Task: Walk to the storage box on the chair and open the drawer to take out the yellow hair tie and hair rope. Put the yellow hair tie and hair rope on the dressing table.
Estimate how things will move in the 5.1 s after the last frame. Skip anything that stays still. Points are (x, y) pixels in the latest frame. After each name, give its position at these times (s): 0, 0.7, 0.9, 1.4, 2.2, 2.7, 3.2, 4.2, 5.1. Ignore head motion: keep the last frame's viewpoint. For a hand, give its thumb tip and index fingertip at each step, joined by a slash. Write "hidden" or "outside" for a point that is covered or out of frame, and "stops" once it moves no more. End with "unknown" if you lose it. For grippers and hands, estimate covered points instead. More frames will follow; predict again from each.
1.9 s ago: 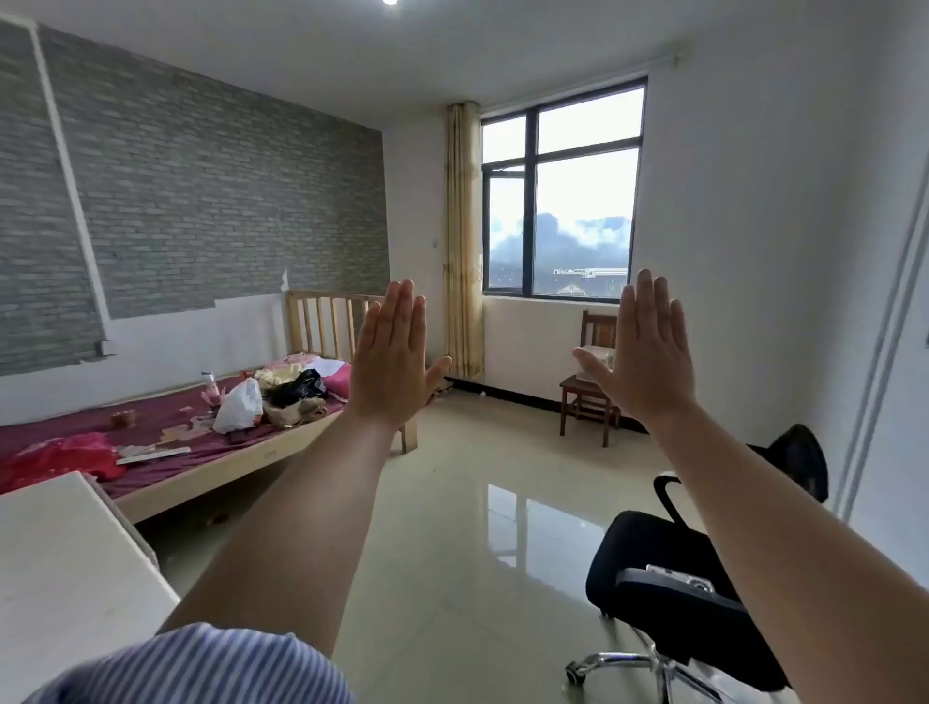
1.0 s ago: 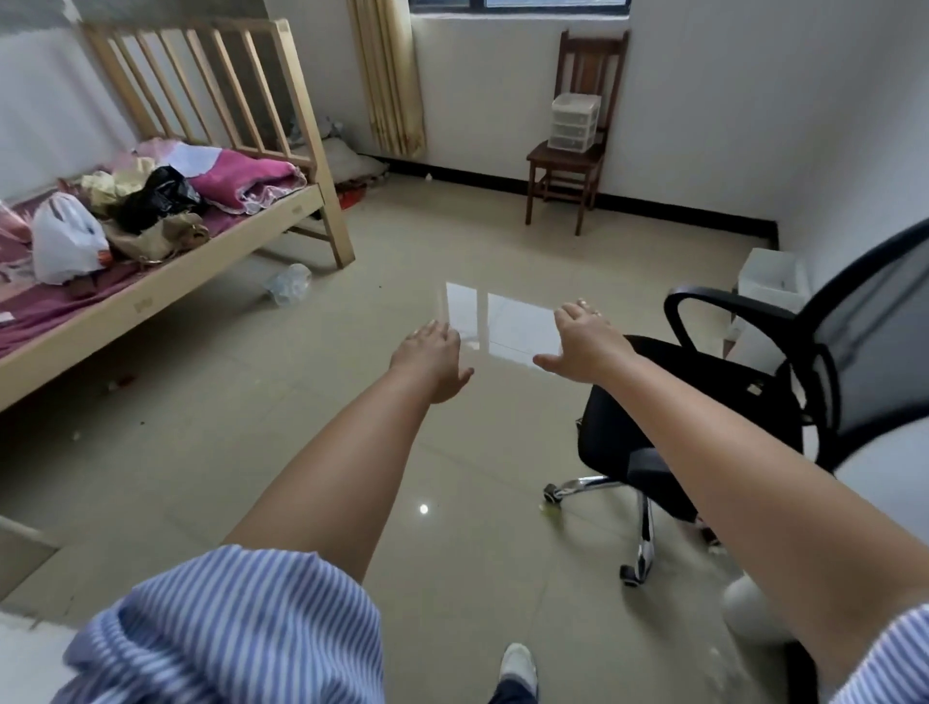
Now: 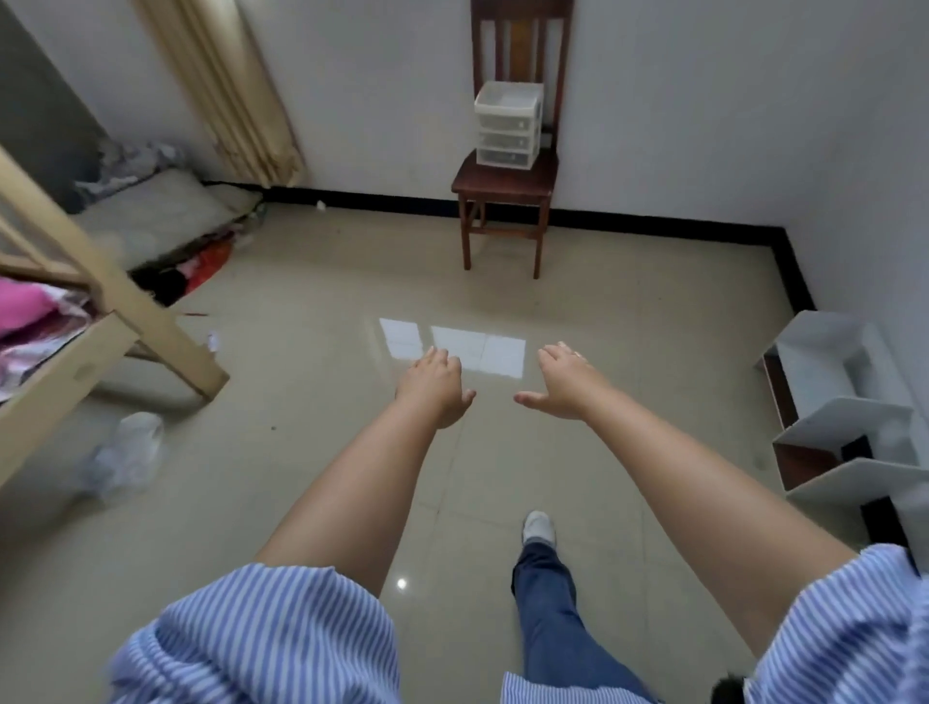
clear plastic storage box drawer: (505, 126) (505, 126) (505, 126) (505, 126) (500, 104) (495, 83) (495, 83) (495, 83) hidden
left hand: (470, 385)/(448, 358) (462, 197)/(454, 185) (462, 157)/(454, 149) (478, 112)/(473, 108) (487, 117)/(488, 113) (478, 135)/(483, 137) (491, 137)/(496, 139) (512, 102)/(510, 109) (358, 268)/(371, 283)
right hand: (515, 394)/(543, 355) (493, 199)/(514, 188) (485, 158)/(504, 151) (493, 117)/(508, 119) (500, 133)/(502, 132) (488, 138)/(487, 145) (508, 131)/(510, 134) (517, 120)/(518, 118) (276, 247)/(275, 238)

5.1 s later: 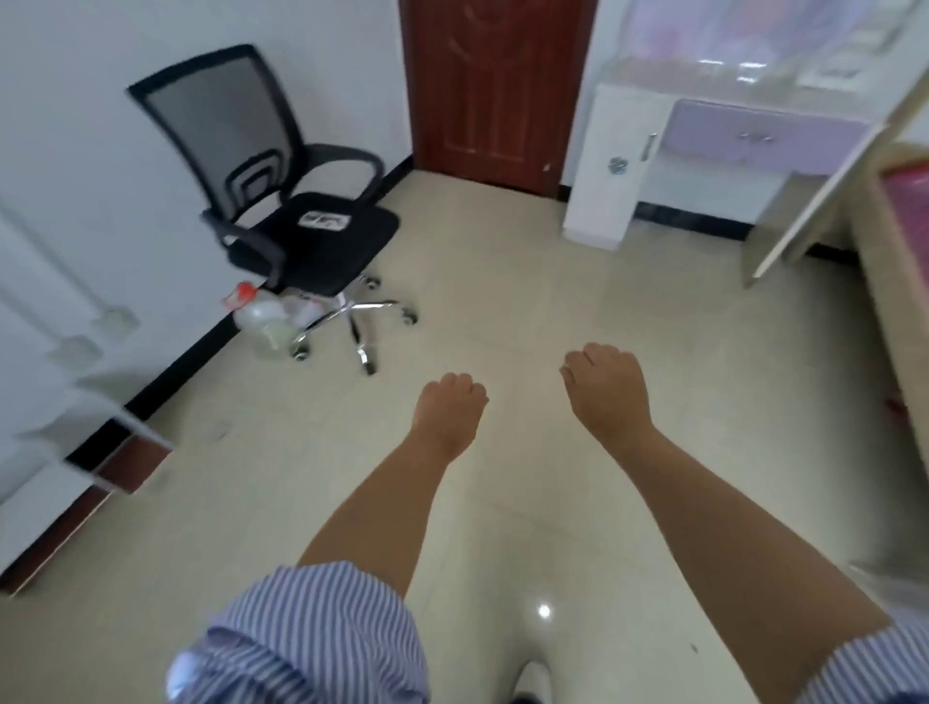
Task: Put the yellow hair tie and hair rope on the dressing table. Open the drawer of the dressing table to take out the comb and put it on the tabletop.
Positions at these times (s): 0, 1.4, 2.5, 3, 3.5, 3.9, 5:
wooden drawer with lilac front: (762, 139) (762, 139) (762, 139) (762, 139) (760, 137) (762, 138) (744, 158)
left hand: (478, 398)/(466, 395) (640, 58)/(636, 64) (638, 85)/(636, 83) (694, 117)/(694, 112) (698, 129)/(697, 117) (699, 141)/(696, 131) (713, 154)/(706, 156)
right hand: (576, 379)/(582, 390) (695, 62)/(694, 70) (668, 86)/(670, 82) (743, 122)/(742, 129) (738, 145)/(746, 147) (739, 163)/(747, 162) (753, 163)/(752, 166)

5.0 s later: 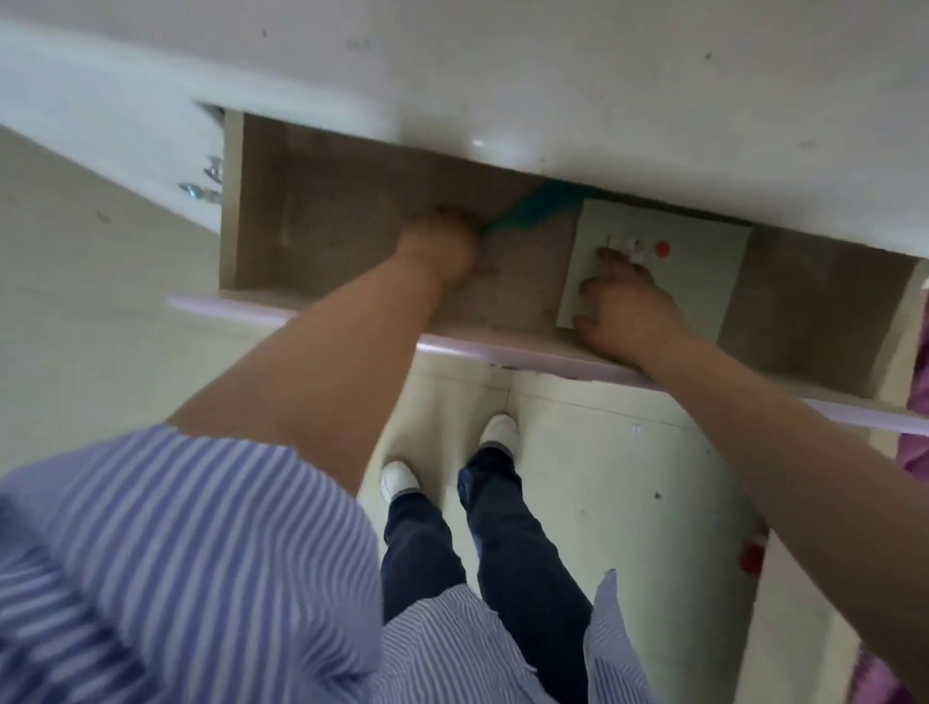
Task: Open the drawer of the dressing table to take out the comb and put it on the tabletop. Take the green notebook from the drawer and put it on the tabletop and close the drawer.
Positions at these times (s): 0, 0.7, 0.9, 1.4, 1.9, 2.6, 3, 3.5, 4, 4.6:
thin teal tail comb: (520, 216) (337, 265) (297, 272) outside outside outside stops
teal wide-tooth comb: hidden (499, 218) (451, 269) (506, 1) outside outside stops
green notebook: (658, 276) (658, 276) (658, 276) (658, 276) (658, 276) (658, 276) (658, 276) (653, 286) (647, 235) outside
left hand: (461, 240)/(448, 220) (286, 278)/(278, 261) (227, 302)/(240, 283) (45, 36)/(80, 22) (213, 0)/outside (325, 3)/outside (570, 301)/(554, 291) (602, 284)/(568, 287) (539, 313)/(508, 322) (541, 102)/(558, 136)
right hand: (576, 317)/(584, 292) (503, 217)/(500, 177) (472, 256)/(476, 252) (527, 26)/(517, 37) outside (466, 43)/(484, 6) (710, 320)/(733, 308) (695, 291)/(700, 315) (741, 251)/(758, 202) (743, 85)/(737, 48)

